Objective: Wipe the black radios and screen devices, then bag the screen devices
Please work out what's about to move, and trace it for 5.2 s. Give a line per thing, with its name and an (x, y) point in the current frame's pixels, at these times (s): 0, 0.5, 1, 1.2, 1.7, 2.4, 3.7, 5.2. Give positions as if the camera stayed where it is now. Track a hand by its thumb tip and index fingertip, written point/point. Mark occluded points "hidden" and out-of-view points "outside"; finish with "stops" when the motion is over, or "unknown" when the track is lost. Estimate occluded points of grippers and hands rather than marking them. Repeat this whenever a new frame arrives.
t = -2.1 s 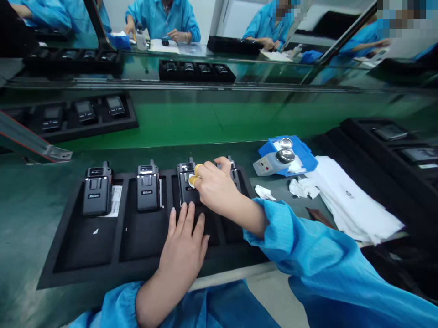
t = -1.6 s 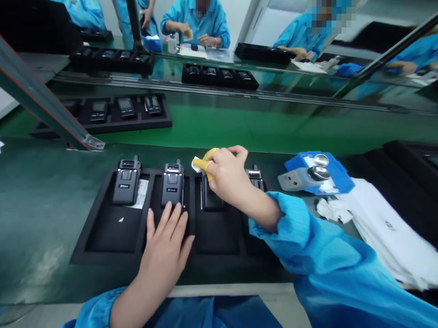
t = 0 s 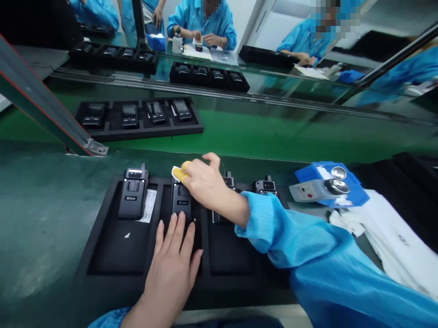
small white wipe: (175, 172) (195, 170) (189, 178) (199, 168) (198, 178) (186, 203) (137, 173) (152, 195)
left hand: (193, 245)/(194, 224) (196, 245)/(195, 225) (196, 246)/(195, 226) (197, 245)/(195, 226) (196, 247)/(195, 226) (195, 247)/(193, 228) (147, 236)/(144, 217) (148, 238)/(144, 217)
right hand: (184, 173)/(183, 178) (203, 173)/(197, 176) (198, 183)/(194, 186) (206, 174)/(199, 176) (208, 180)/(206, 189) (194, 211)/(191, 212) (143, 174)/(145, 180) (158, 196)/(163, 204)

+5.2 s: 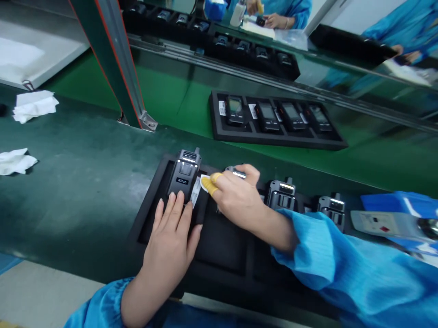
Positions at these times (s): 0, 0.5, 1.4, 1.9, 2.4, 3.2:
small white wipe: (204, 182) (179, 218) outside outside outside hidden
small white wipe: (365, 252) (365, 252) (365, 252) (369, 251) outside (351, 207)
left hand: (195, 224)/(193, 202) (160, 226)/(158, 204) unknown
right hand: (214, 185)/(212, 194) (190, 215)/(185, 215) outside/(421, 299) (389, 276)/(365, 260) outside (375, 222)/(353, 228)

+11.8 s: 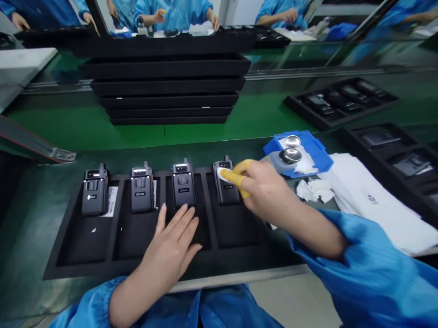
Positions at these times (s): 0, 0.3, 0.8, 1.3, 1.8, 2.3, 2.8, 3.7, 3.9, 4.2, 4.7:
small white wipe: (222, 173) (199, 186) (176, 235) (179, 232) (179, 230) (181, 231) (215, 177) (183, 187) (184, 187) (198, 185) (181, 162)
left hand: (193, 238)/(198, 221) (191, 226)/(195, 216) (182, 174)/(180, 176) (185, 175)/(183, 178) (186, 173)/(182, 176) (176, 184)/(176, 188) (185, 243)/(197, 237) (187, 232)/(193, 216) (187, 232)/(193, 215) (187, 232)/(193, 215) (140, 246)/(158, 233)
right hand: (238, 180)/(223, 176) (210, 193)/(204, 196) (189, 243)/(176, 239) (191, 239)/(181, 238) (193, 237)/(184, 238) (195, 238)/(186, 241) (230, 188)/(218, 186) (194, 190)/(193, 195) (193, 195)/(194, 201) (205, 191)/(204, 197) (192, 169)/(187, 172)

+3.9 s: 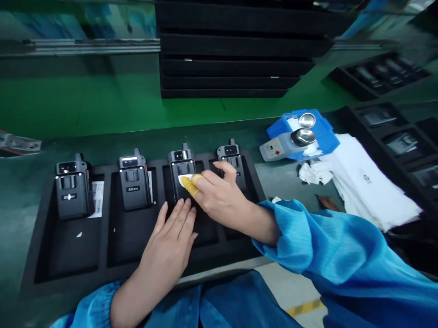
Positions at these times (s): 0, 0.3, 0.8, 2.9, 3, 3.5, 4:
small white wipe: (184, 179) (201, 176) (180, 150) (300, 132) (301, 135) (132, 158) (143, 156)
left hand: (191, 230)/(197, 210) (192, 230)/(197, 210) (138, 254)/(159, 238) unknown
right hand: (196, 188)/(197, 194) (210, 183)/(208, 189) (196, 158)/(189, 162) (324, 143)/(303, 143) (322, 138)/(307, 143) (141, 160)/(142, 164) (151, 156)/(156, 165)

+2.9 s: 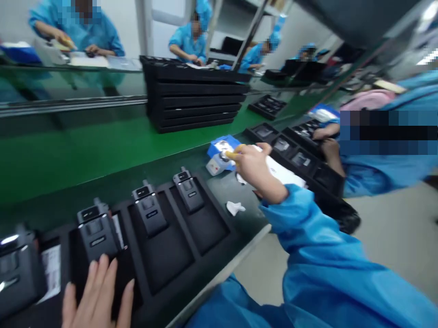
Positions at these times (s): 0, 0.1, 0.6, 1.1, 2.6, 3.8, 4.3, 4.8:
small white wipe: (224, 153) (225, 155) (95, 207) (107, 201) (120, 207) (39, 269) (14, 231) (39, 224)
right hand: (238, 158)/(229, 159) (235, 156)/(231, 159) (105, 206)/(107, 209) (116, 200)/(122, 206) (139, 204)/(137, 210) (46, 265)/(71, 263) (20, 229)/(41, 230) (46, 224)/(64, 229)

